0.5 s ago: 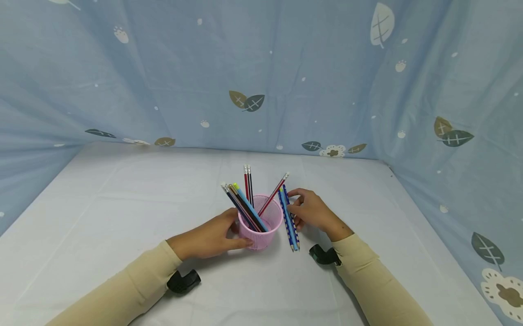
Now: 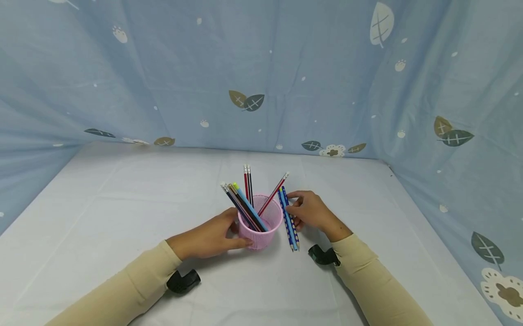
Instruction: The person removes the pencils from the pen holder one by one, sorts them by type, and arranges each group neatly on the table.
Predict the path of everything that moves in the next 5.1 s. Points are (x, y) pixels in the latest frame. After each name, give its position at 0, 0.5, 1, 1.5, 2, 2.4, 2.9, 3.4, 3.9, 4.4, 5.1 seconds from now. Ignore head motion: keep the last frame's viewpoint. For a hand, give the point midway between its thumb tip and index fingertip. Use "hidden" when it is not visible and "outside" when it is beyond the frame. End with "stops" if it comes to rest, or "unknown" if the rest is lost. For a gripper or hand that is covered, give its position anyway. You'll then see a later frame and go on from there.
right hand: (284, 204) (283, 203) (283, 202) (285, 199) (298, 177) (302, 173) (277, 188) (255, 196) (250, 201) (245, 205) (244, 211)

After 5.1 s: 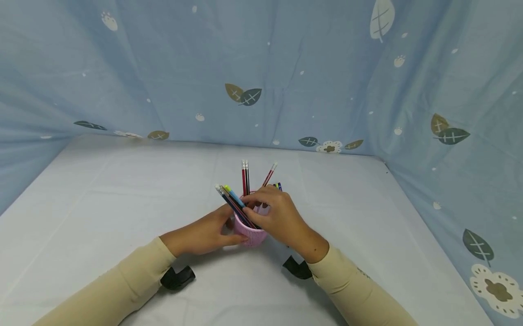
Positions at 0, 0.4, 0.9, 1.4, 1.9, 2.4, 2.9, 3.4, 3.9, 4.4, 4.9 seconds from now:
light blue pencil with yellow-green eraser: (243, 205) (243, 205) (245, 207) (253, 202) (272, 187) (296, 174) (306, 167) (305, 168) (305, 169) (295, 180) (291, 199)
right hand: (240, 208) (241, 209) (242, 209) (250, 200) (274, 183) (296, 167) (309, 156) (308, 153) (307, 155) (295, 165) (287, 187)

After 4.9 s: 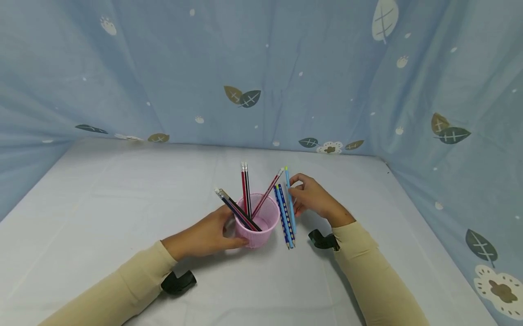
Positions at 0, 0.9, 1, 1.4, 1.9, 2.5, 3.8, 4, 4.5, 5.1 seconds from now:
light blue pencil with yellow-green eraser: (290, 200) (292, 211) (291, 212) (291, 214) (283, 191) stops
right hand: (287, 188) (285, 200) (285, 199) (283, 195) (288, 174) (282, 171) (241, 207) (239, 210) stops

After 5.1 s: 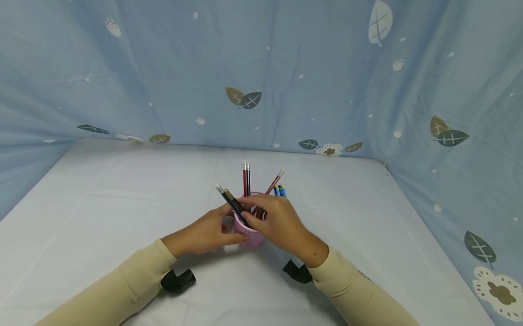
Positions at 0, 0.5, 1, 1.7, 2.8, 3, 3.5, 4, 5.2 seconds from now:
black pencil with gold cap: (241, 209) (244, 209) (250, 204) (269, 189) (304, 170) (302, 171) (295, 193) (298, 210) (295, 215)
right hand: (238, 211) (238, 211) (243, 205) (264, 185) (305, 157) (304, 155) (289, 175) (290, 195) (286, 199)

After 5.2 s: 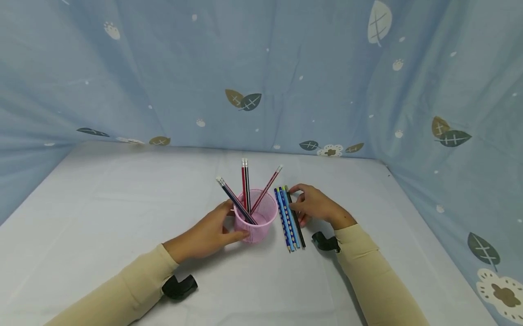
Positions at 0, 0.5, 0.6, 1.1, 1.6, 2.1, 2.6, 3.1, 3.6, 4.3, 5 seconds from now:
black pencil with gold cap: (295, 216) (294, 218) (301, 242) stops
left hand: (246, 220) (245, 220) (246, 220) (246, 220) (246, 220) (246, 221) (225, 205) (210, 184) (228, 195) (233, 199) (235, 201)
right hand: (287, 200) (285, 195) (283, 193) (271, 188) (259, 194) (254, 210) stops

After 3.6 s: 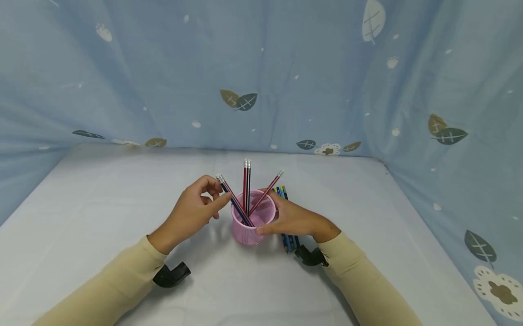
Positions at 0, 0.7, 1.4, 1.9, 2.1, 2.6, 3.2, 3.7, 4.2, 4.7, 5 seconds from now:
navy striped pencil with white eraser: (235, 201) (234, 201) (235, 201) (234, 199) (233, 197) (227, 191) (219, 188) (214, 184) (204, 178) (202, 179) (208, 187)
left hand: (223, 196) (229, 200) (230, 202) (230, 198) (229, 196) (220, 183) (210, 176) (206, 172) (194, 163) (192, 162) (200, 169)

